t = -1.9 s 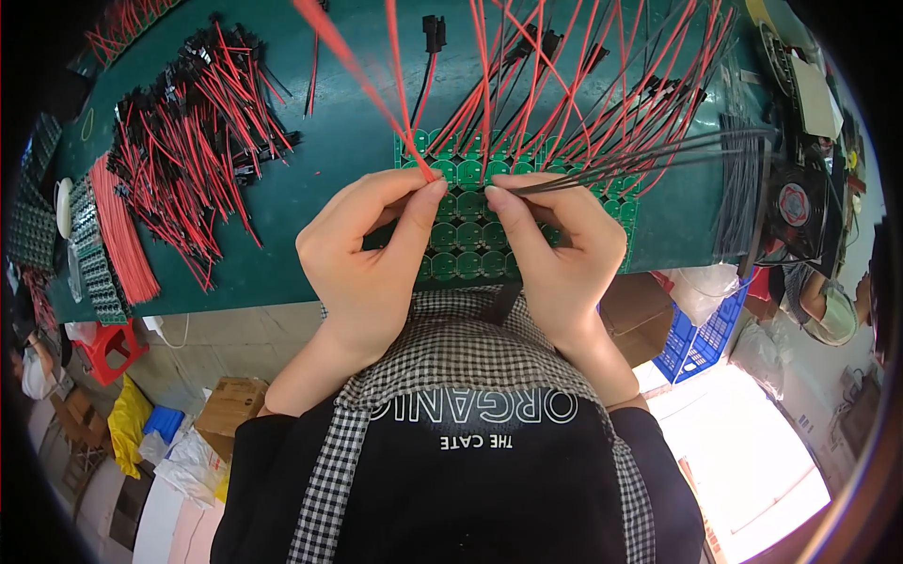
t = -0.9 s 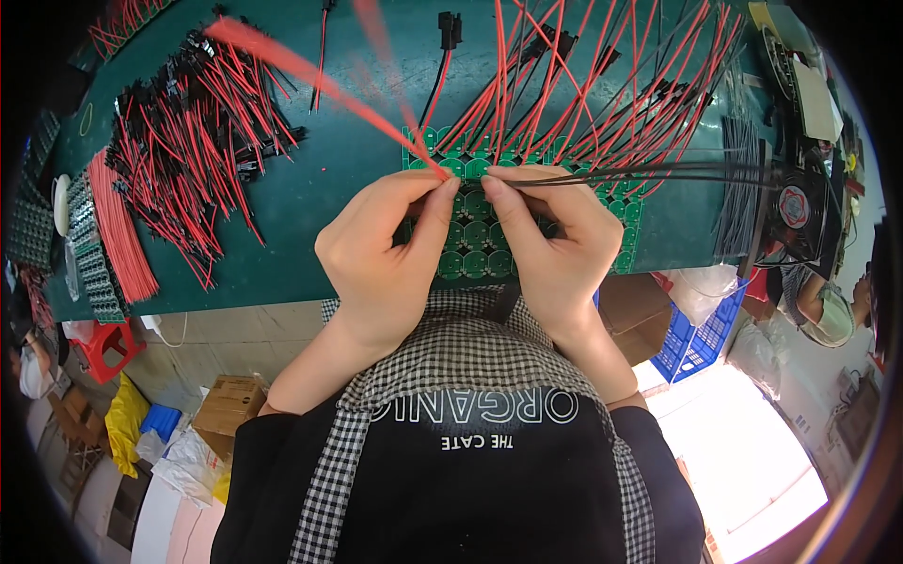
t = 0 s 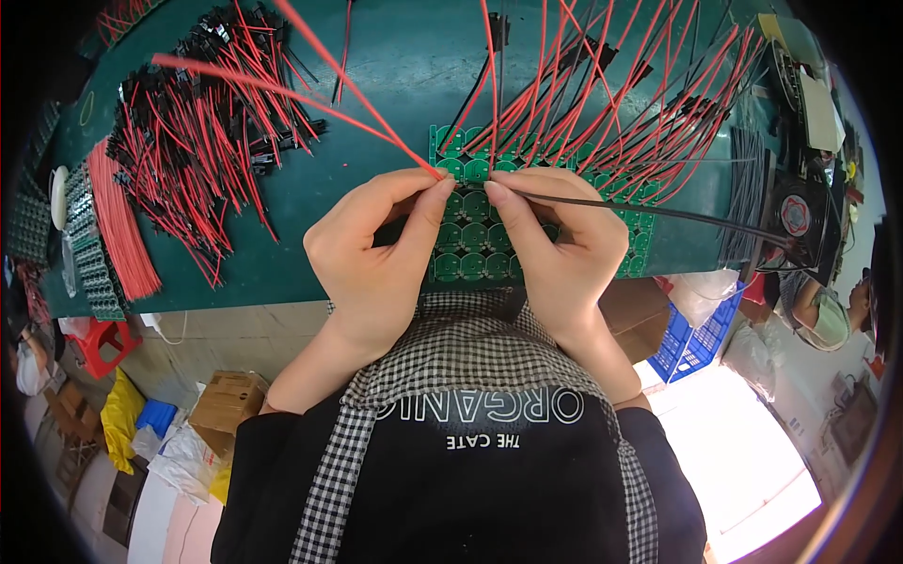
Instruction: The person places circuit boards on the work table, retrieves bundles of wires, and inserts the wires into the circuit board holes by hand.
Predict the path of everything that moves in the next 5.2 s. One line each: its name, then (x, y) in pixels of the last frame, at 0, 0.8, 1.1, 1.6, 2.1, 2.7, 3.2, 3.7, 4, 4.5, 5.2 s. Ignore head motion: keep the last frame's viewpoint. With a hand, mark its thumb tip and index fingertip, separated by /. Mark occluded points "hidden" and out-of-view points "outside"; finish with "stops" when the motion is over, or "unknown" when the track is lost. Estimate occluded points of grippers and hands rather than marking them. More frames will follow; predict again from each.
thin red wires: (346, 102) (465, 79) (361, 112) (329, 161) (343, 126) (510, 77) (510, 77) (510, 77) (510, 77) hidden hidden
thin black wires: (642, 210) (601, 162) (597, 192) (600, 178) (603, 178) hidden hidden hidden hidden hidden hidden
red-black connector cable: (344, 54) (344, 54) (344, 54) (344, 54) (344, 54) (344, 54) (344, 54) (356, 14) (350, 22) (554, 201) (549, 168)
left hand: (440, 187)/(431, 176) (450, 186)/(446, 171) (440, 213)/(434, 199) (444, 217)/(436, 206) (447, 216)/(438, 206) (435, 207)/(443, 161) (454, 201)/(476, 142) (350, 74)/(331, 75) (334, 120)/(325, 115) (395, 179)/(365, 152) (350, 121)/(321, 138)
right hand: (494, 192)/(503, 178) (487, 185)/(494, 161) (498, 209)/(508, 196) (496, 209)/(504, 209) (495, 209)/(498, 201) (483, 217)/(491, 189) (493, 192)/(501, 146) (502, 215)/(508, 177) (485, 245)/(486, 211) (480, 218)/(489, 211) (492, 174)/(505, 174)

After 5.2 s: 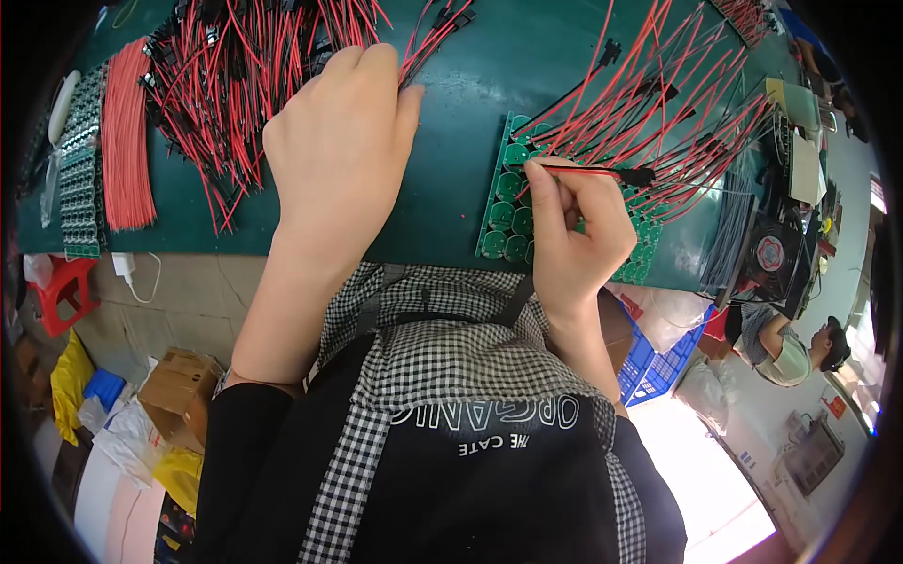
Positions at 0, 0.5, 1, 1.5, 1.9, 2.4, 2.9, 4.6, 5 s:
red-black connector cable: (593, 171) (591, 161) (577, 164) (558, 110) stops
red-black connector cable: (427, 45) (434, 36) (428, 35) (601, 214) (633, 192) (615, 176) (619, 172) (614, 160) (607, 158)
red-black connector cable: hidden hidden hidden hidden hidden (451, 39) (449, 51) (465, 66) (466, 62)
left hand: (411, 88)/(378, 97) (402, 72)/(391, 86) (404, 87)/(403, 90) (504, 222)/(502, 210) (473, 156)/(461, 129) (411, 76)/(395, 80) (411, 86)/(403, 90) (433, 94)/(421, 97) (430, 90)/(413, 93)
right hand: (530, 170)/(542, 172) (534, 171)/(546, 172) (532, 169)/(546, 171) (527, 224)/(527, 214) (565, 198)/(572, 195) (551, 175)/(561, 176) (553, 174)/(560, 178) (557, 176)/(568, 175) (552, 177)/(568, 182)

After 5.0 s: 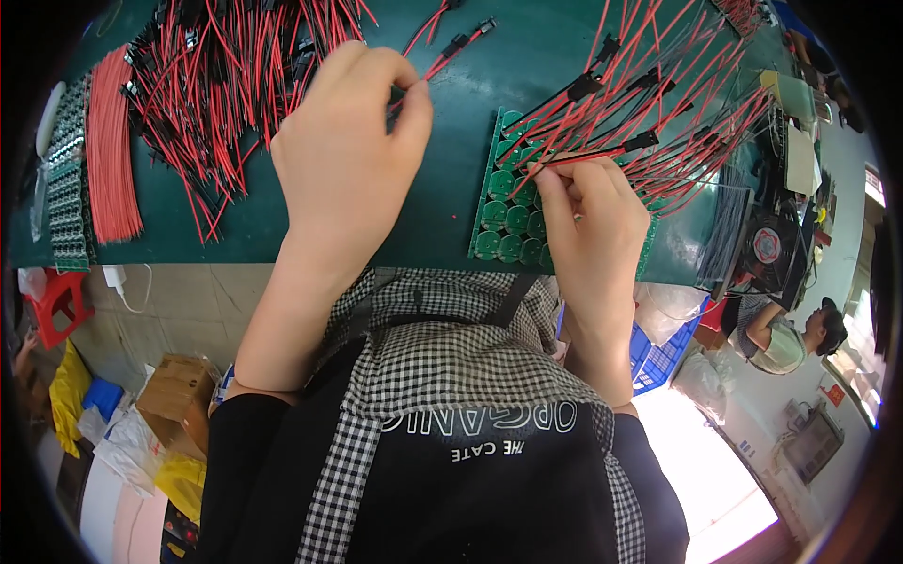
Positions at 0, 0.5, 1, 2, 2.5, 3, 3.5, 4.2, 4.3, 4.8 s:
red-black connector cable: (449, 56) (564, 208) (554, 215) (584, 182) (581, 182) (555, 150) stops
red-black connector cable: (430, 70) (519, 213) (441, 172) (398, 142) (407, 146) (527, 237) (579, 250) (614, 161) stops
left hand: (413, 87)/(395, 90) (484, 222)/(475, 216) (440, 207)/(453, 206) (401, 169)/(431, 180) (403, 171)/(435, 155) (470, 238)/(483, 227) (489, 253)/(494, 245) (400, 80)/(384, 79) (398, 79)/(384, 81) (395, 75)/(398, 80)
right hand: (543, 173)/(559, 178) (513, 227)/(514, 210) (562, 212)/(548, 201) (516, 190)/(530, 193) (515, 186)/(530, 195) (518, 217)/(532, 212) (533, 246)/(537, 225) (564, 174)/(574, 183) stops

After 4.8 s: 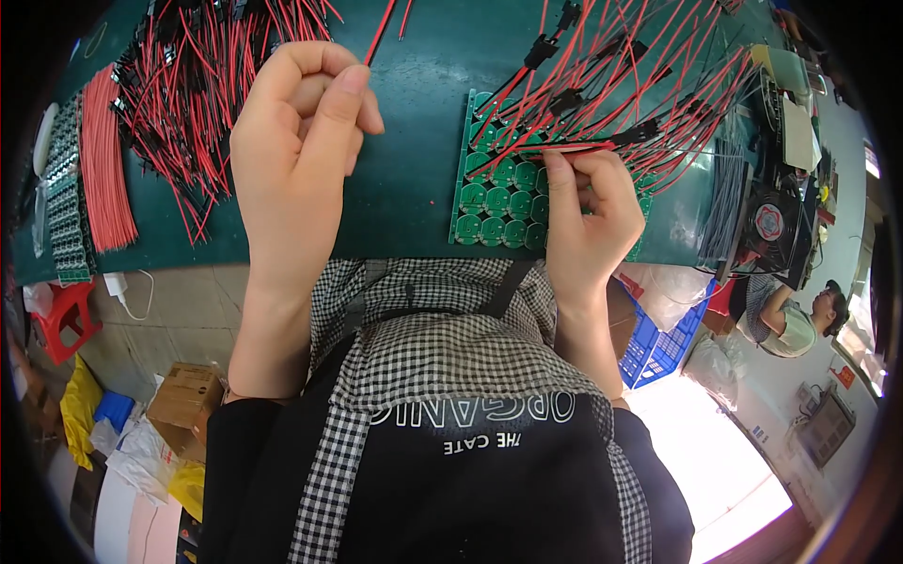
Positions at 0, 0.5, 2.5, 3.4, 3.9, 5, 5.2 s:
red-black connector cable: (595, 144) (598, 121) (602, 122) (578, 116) (578, 116) hidden hidden
red-black connector cable: (382, 28) (391, 36) hidden (552, 190) (527, 171) (574, 162) (573, 159)
red-black connector cable: (406, 17) (406, 17) (406, 17) (406, 17) (406, 17) (420, 5) (423, 8)
left hand: (356, 68)/(361, 73) (367, 87)/(372, 89) unknown
right hand: (550, 155)/(561, 161) (546, 146)/(561, 152) (549, 147)/(562, 155) (547, 172)/(556, 157) (547, 149)/(552, 144) (510, 173)/(524, 173) (508, 173)/(524, 176)

